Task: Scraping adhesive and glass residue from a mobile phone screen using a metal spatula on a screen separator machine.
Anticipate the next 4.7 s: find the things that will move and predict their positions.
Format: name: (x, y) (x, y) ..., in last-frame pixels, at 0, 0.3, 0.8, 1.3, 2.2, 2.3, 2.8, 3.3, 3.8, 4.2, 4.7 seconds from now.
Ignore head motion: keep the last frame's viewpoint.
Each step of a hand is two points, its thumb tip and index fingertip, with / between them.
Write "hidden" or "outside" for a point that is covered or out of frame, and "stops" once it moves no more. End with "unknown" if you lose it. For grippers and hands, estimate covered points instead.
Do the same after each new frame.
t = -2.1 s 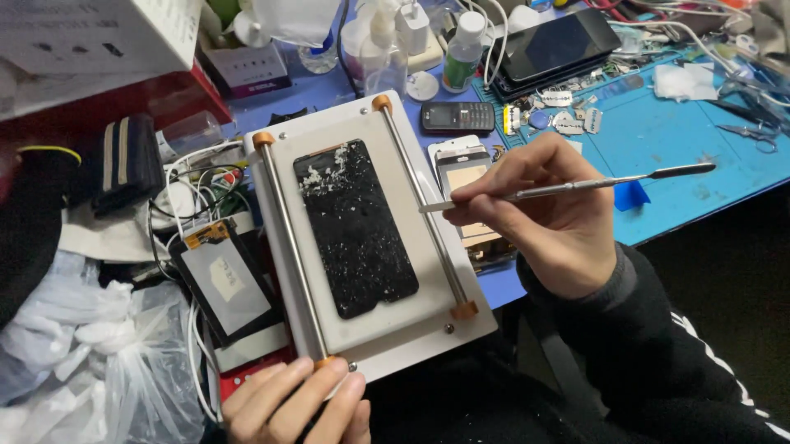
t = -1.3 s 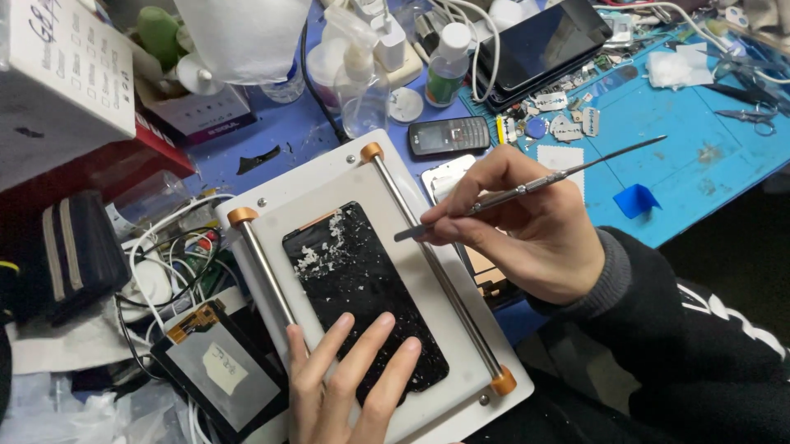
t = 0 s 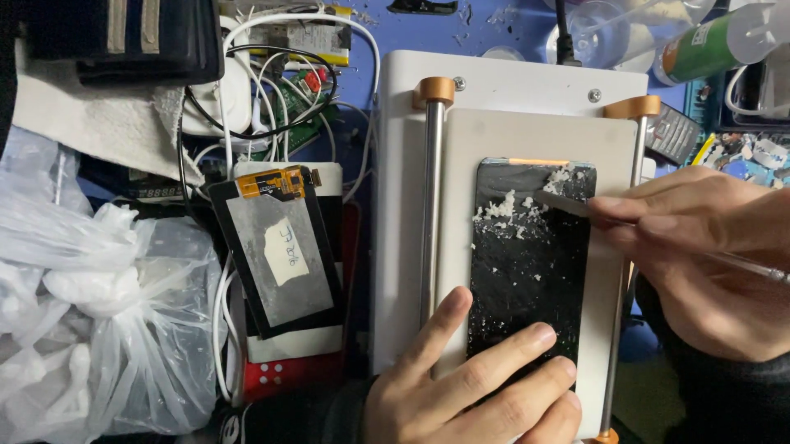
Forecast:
double-ended metal spatula: (691, 245) (705, 257) (705, 259) (714, 269) (722, 271) (730, 266) (740, 297) (733, 324) (738, 318) (723, 321) (714, 317)
left hand: (575, 400)/(566, 396) (563, 402)/(575, 405) (571, 406)/(574, 408) (575, 410)/(580, 414) (577, 418)/(579, 425) (578, 421)/(580, 426) (580, 420)/(582, 425) (583, 427)/(583, 428) (580, 427)/(579, 431) (567, 437)/(582, 431) (565, 431)/(578, 432)
right hand: (638, 229)/(653, 213) (650, 232)/(651, 225) (637, 237)/(674, 221) (646, 235)/(688, 230) (652, 242)/(686, 244) (647, 238)/(678, 239) (641, 261)/(682, 262) (634, 278)/(676, 278) (646, 281)/(679, 279) (627, 268)/(678, 281) (630, 276)/(679, 281)

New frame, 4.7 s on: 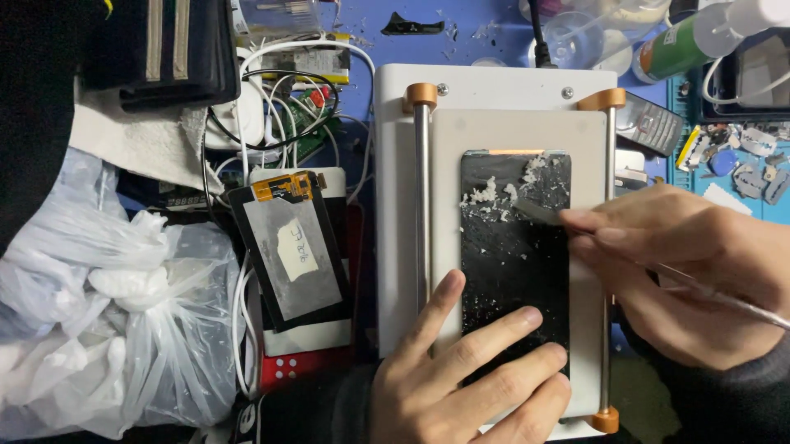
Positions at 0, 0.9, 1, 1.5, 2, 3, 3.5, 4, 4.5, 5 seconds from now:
double-ended metal spatula: (667, 271) (727, 295) (759, 302) (778, 311) (730, 287) (661, 260) (663, 265) stops
left hand: (545, 383)/(555, 380) (543, 409)/(556, 396) (544, 405)/(556, 394) (543, 407)/(555, 391) (566, 405)/(574, 395) (546, 387)/(555, 389) (556, 396)/(553, 397) (555, 400)/(550, 400) (554, 405)/(547, 403) (552, 399)/(551, 397)
right hand: (597, 244)/(633, 241) (612, 264)/(646, 269) (636, 273)/(668, 275) (649, 283)/(694, 293) (642, 278)/(671, 276) (598, 243)/(630, 234) (601, 245)/(637, 240) (604, 249)/(634, 246) (603, 252)/(631, 249) (599, 249)/(639, 248)

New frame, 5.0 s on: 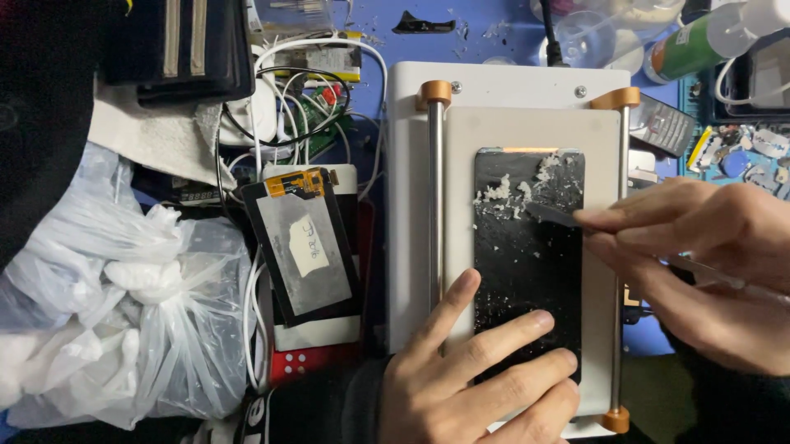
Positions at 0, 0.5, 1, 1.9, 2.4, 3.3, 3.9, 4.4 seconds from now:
double-ended metal spatula: (681, 261) (684, 265) (684, 274) (703, 298) (739, 330) (773, 335) (740, 320) (752, 325)
left hand: (565, 393)/(564, 390) (557, 400)/(566, 396) (576, 423)/(564, 397) outside/(568, 400) (538, 413)/(558, 400) (545, 415)/(563, 397) (546, 410)/(567, 397) (553, 411)/(571, 396)
right hand: (612, 244)/(652, 242) (616, 244)/(651, 238) (611, 253)/(634, 248) (612, 262)/(632, 258) (618, 290)/(644, 284) (645, 290)/(679, 285) (626, 280)/(657, 274) (632, 285)/(660, 279)

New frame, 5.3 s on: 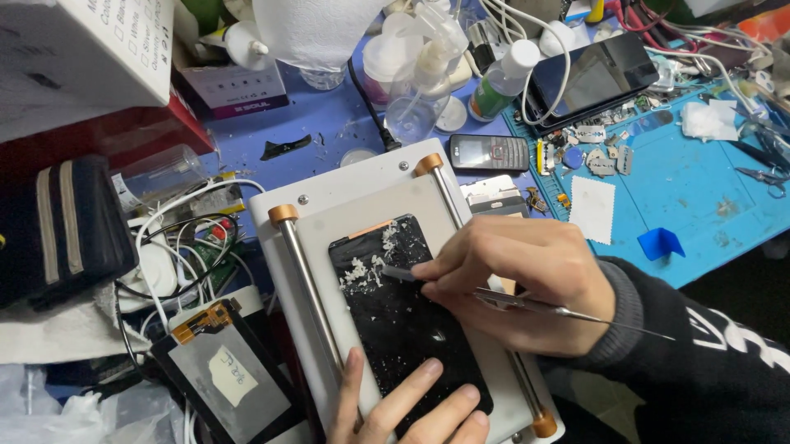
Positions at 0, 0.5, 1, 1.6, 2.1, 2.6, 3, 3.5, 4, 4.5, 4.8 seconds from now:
double-ended metal spatula: (523, 302) (529, 305) (529, 306) (533, 307) (522, 313) (505, 310) (536, 308) (526, 305) (511, 313) (531, 314) (516, 315)
right hand: (449, 303)/(449, 288) (458, 304)/(462, 295) (454, 311)/(454, 297) (461, 307)/(466, 298) (453, 316)/(453, 302) (440, 316)/(439, 302) (458, 312)/(464, 303) (451, 308)/(454, 299) (435, 317)/(441, 305) (456, 317)/(456, 306) (446, 318)/(447, 301)

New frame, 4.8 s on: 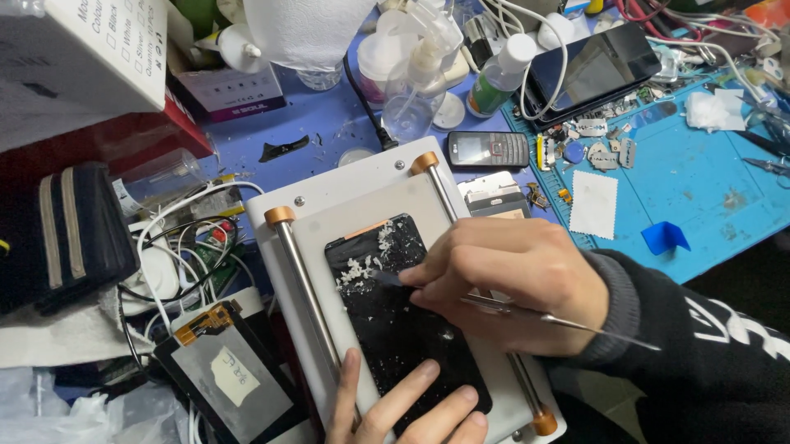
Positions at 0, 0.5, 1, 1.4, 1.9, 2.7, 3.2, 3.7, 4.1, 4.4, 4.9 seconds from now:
double-ended metal spatula: (512, 310) (541, 309) (518, 307) (509, 313) (514, 307) (509, 307) (527, 304) (504, 309) (500, 310) (511, 308) (470, 302)
left hand: (475, 425)/(476, 409) (475, 433)/(476, 411) (476, 430)/(476, 412) (473, 425)/(475, 413) (479, 427)/(478, 415) (477, 430)/(476, 416) (480, 429)/(481, 417) (474, 431)/(475, 416) (474, 431)/(476, 418) (475, 436)/(476, 419) (452, 430)/(447, 428)
right hand: (442, 315)/(442, 296) (463, 315)/(465, 303) (448, 307)/(443, 297) (436, 314)/(436, 299) (440, 311)/(438, 297) (437, 312)/(435, 299) (441, 307)/(447, 296) (442, 314)/(432, 298) (432, 316)/(430, 300) (434, 310)/(432, 296) (416, 296)/(425, 293)

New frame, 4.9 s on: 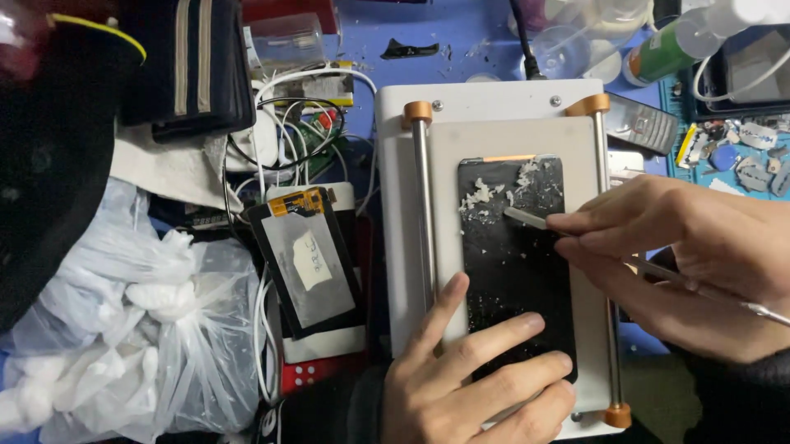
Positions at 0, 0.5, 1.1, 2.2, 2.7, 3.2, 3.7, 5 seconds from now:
double-ended metal spatula: (660, 273) (655, 269) (637, 268) (638, 272) (645, 279) (653, 290) (672, 296) (637, 288)
left hand: (565, 397)/(564, 393) (553, 397)/(551, 393) (553, 390)/(552, 389) (557, 400)/(555, 394) (563, 399)/(564, 397) (566, 399)/(568, 398) (551, 406)/(564, 393) (555, 407)/(560, 398)
right hand: (575, 248)/(600, 247) (584, 249)/(605, 247) (555, 247)/(581, 243) (553, 248)/(579, 245) (551, 253)/(581, 247) (555, 256)/(579, 246) (590, 280)/(601, 259) (559, 254)/(586, 257)

